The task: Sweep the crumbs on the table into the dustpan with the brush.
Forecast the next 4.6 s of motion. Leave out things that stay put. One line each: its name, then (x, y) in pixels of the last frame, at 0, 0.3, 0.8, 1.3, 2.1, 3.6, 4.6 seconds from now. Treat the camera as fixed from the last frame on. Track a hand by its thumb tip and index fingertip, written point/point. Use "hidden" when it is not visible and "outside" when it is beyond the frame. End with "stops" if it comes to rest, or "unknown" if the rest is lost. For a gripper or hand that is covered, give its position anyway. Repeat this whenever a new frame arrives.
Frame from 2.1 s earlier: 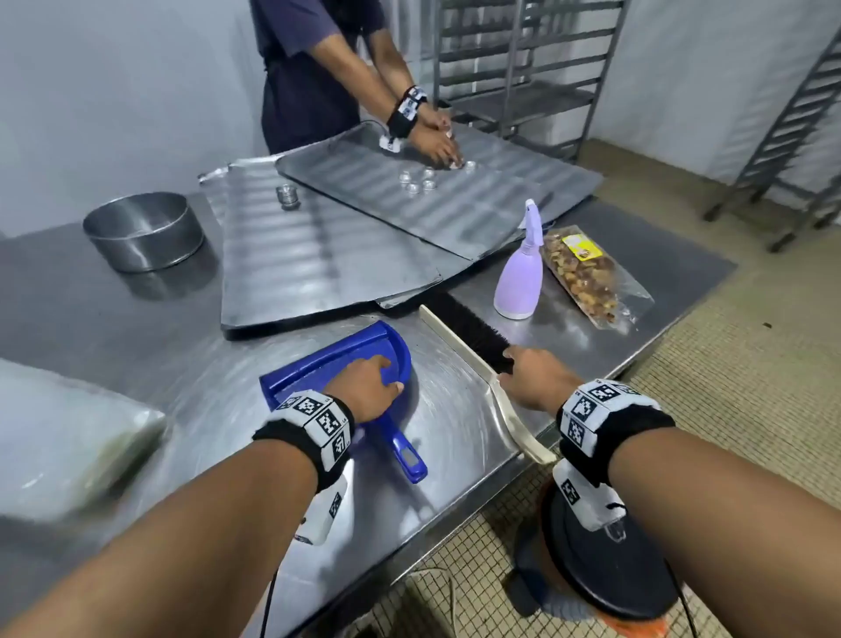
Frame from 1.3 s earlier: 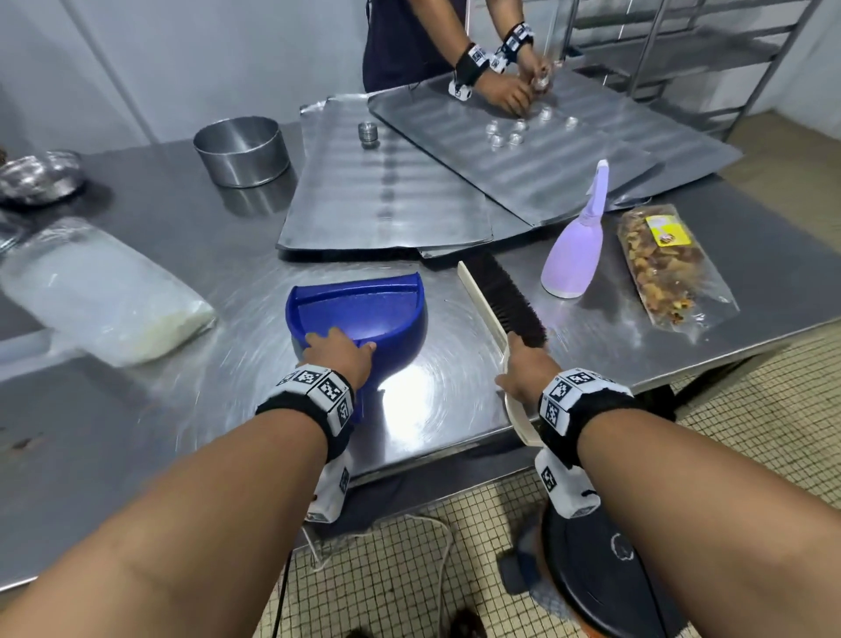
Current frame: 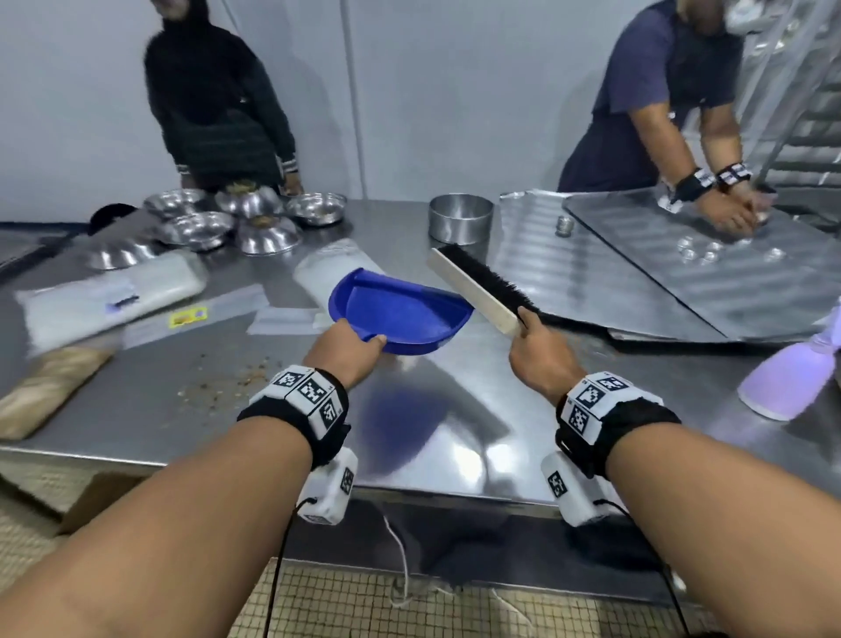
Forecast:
blue dustpan: (398, 314) (259, 324) (121, 364) (78, 438) (84, 540) (119, 505) (163, 511)
cream hand brush with black bristles: (485, 293) (344, 290) (221, 316) (217, 323) (222, 330) (181, 374) (138, 445)
brown crumbs: (226, 385) (226, 385) (226, 385) (226, 385) (226, 385) (226, 385) (174, 494)
left hand: (377, 333)/(358, 338) (234, 347)/(219, 350) (87, 395)/(79, 397) (30, 480)/(6, 477) (43, 602)/outside (88, 553)/(49, 537) (137, 554)/(92, 543)
right hand: (517, 332)/(517, 301) (378, 324)/(382, 297) (253, 336)/(255, 317) (255, 335)/(252, 329) (253, 341)/(260, 336) (233, 379)/(222, 368) (218, 431)/(197, 421)

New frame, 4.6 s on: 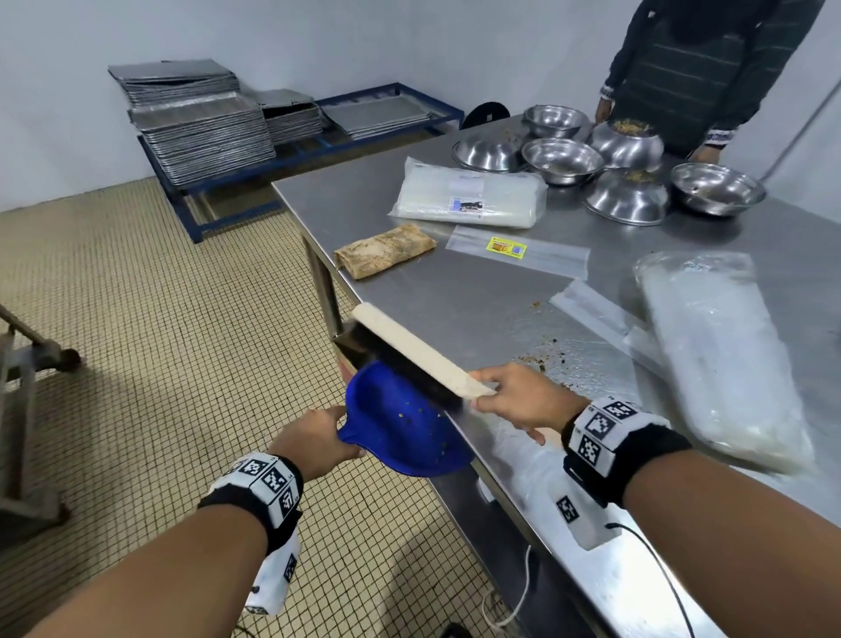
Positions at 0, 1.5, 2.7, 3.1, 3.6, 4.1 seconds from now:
blue dustpan: (401, 426) (424, 468) (443, 477) (442, 478) (423, 480) (408, 432)
cream hand brush with black bristles: (417, 357) (437, 422) (581, 393) (469, 428) (428, 433) (510, 319)
brown crumbs: (418, 429) (460, 487) (474, 500) (472, 496) (451, 507) (426, 442)
left hand: (367, 444)/(350, 403) (389, 486)/(370, 438) (406, 506)/(389, 452) (405, 506)/(387, 451) (389, 497)/(376, 446) (369, 460)/(360, 417)
right hand: (481, 401)/(468, 371) (511, 472)/(484, 443) (640, 460)/(627, 420) (538, 490)/(512, 454) (494, 490)/(470, 458) (555, 375)/(545, 353)

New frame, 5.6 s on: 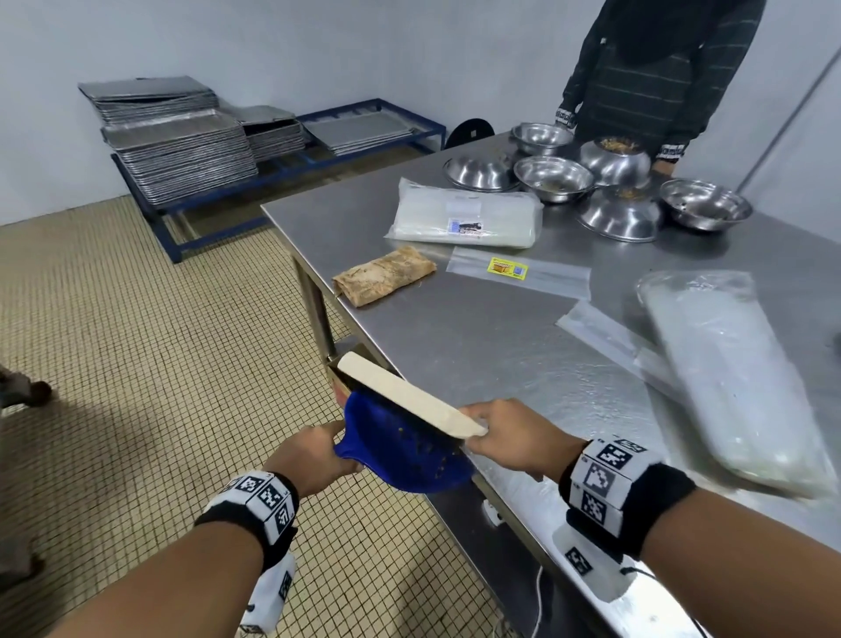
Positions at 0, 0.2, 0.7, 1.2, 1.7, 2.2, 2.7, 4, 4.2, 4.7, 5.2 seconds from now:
blue dustpan: (401, 445) (400, 435) (407, 454) (418, 474) (419, 469) (420, 467) (427, 489) (453, 526) (453, 526) (441, 500) (420, 472)
cream hand brush with black bristles: (409, 399) (430, 362) (504, 359) (431, 420) (460, 369) (446, 391) (457, 478) (482, 530) (481, 511) (449, 402) (416, 394)
brown crumbs: (423, 450) (421, 436) (427, 454) (438, 475) (438, 471) (439, 468) hidden hidden hidden (462, 506) (442, 476)
left hand: (363, 460)/(349, 418) (361, 460)/(345, 418) (365, 480)/(352, 434) (378, 502)/(356, 453) (379, 504)/(353, 454) (380, 500)/(355, 451) (387, 513)/(365, 462) (408, 548)/(393, 495) (408, 547)/(393, 491) (398, 534)/(382, 480) (380, 506)/(362, 454)
right hand: (476, 433)/(454, 413) (491, 405)/(477, 379) (555, 406)/(549, 382) (500, 466)/(477, 442) (522, 401)/(513, 385) (516, 422)/(502, 403) (535, 484)/(521, 468) (567, 529)/(555, 516) (568, 515)/(552, 494) (521, 436)/(513, 416) (487, 421)/(481, 411)

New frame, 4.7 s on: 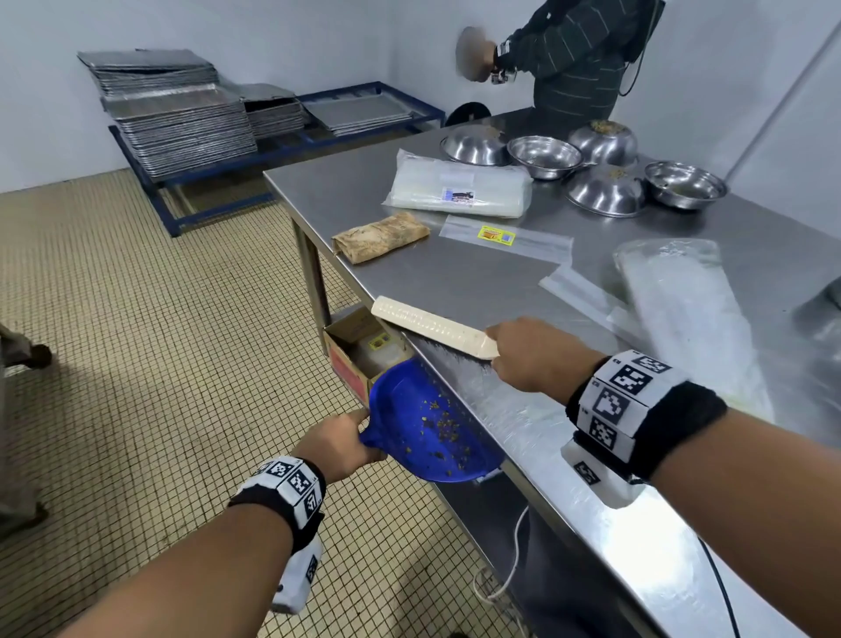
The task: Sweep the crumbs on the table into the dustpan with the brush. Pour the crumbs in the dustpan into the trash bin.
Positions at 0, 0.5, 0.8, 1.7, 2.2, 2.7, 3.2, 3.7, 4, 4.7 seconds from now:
blue dustpan: (427, 425) (409, 402) (409, 406) (412, 415) (423, 424) (414, 425) (335, 369) (355, 276) (479, 235) (770, 244)
cream hand brush with black bristles: (436, 330) (407, 323) (404, 341) (409, 348) (447, 405) (434, 393) (375, 299) (436, 188) (580, 175) outside
brown crumbs: (445, 430) (428, 406) (428, 408) (432, 418) (442, 438) (431, 434) (356, 377) (379, 288) (500, 246) (796, 256)
left hand: (388, 450)/(374, 408) (372, 428)/(357, 387) (372, 426)/(357, 387) (374, 437)/(359, 399) (381, 445)/(375, 406) (365, 446)/(357, 409) (280, 402)/(261, 354) (301, 307)/(291, 267) (423, 264)/(412, 234) (713, 266)/(688, 232)
right hand: (497, 357)/(492, 344) (468, 345)/(464, 340) (460, 347)/(458, 349) (471, 355)/(467, 353) (492, 389)/(487, 390) (494, 385)/(495, 375) (432, 316)/(432, 297) (490, 240)/(487, 219) (614, 238)/(604, 220) outside

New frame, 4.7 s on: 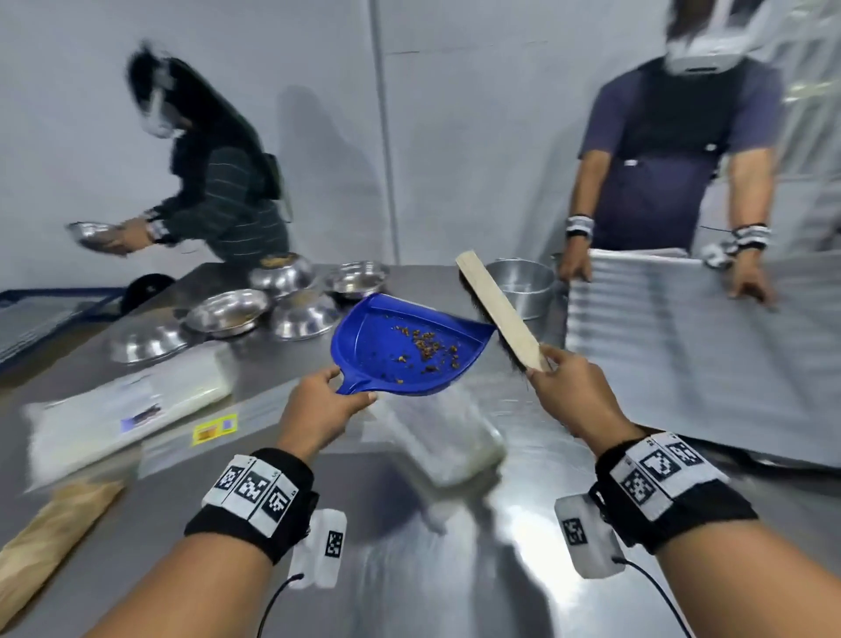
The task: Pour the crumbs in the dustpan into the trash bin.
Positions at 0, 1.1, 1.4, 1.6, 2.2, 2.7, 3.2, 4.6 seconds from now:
blue dustpan: (407, 347) outside outside outside hidden outside outside outside
cream hand brush with black bristles: (501, 312) hidden hidden hidden hidden hidden hidden outside
brown crumbs: (427, 347) outside outside outside hidden outside outside outside
left hand: (383, 389)/(355, 364) outside outside outside outside outside outside outside

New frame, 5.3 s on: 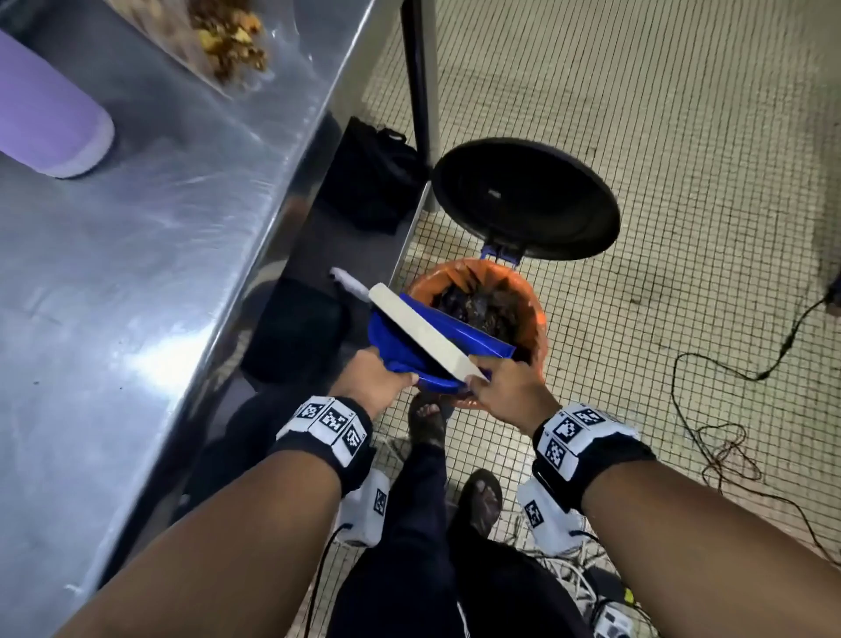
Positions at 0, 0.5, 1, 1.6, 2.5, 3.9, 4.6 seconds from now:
cream hand brush with black bristles: (426, 334) (432, 342) (440, 330) (453, 326) (471, 334) (477, 345) (479, 360)
left hand: (414, 377)/(398, 365) (414, 370)/(397, 360) (421, 361)/(406, 355) (417, 362)/(404, 356) (419, 369)/(406, 363) (424, 369)/(412, 361) (410, 369)/(396, 357)
right hand: (471, 373)/(469, 355) (480, 380)/(476, 365) (482, 368)/(480, 352) (491, 366)/(491, 351) (507, 371)/(506, 356) (519, 386)/(517, 372) (520, 396)/(518, 381)

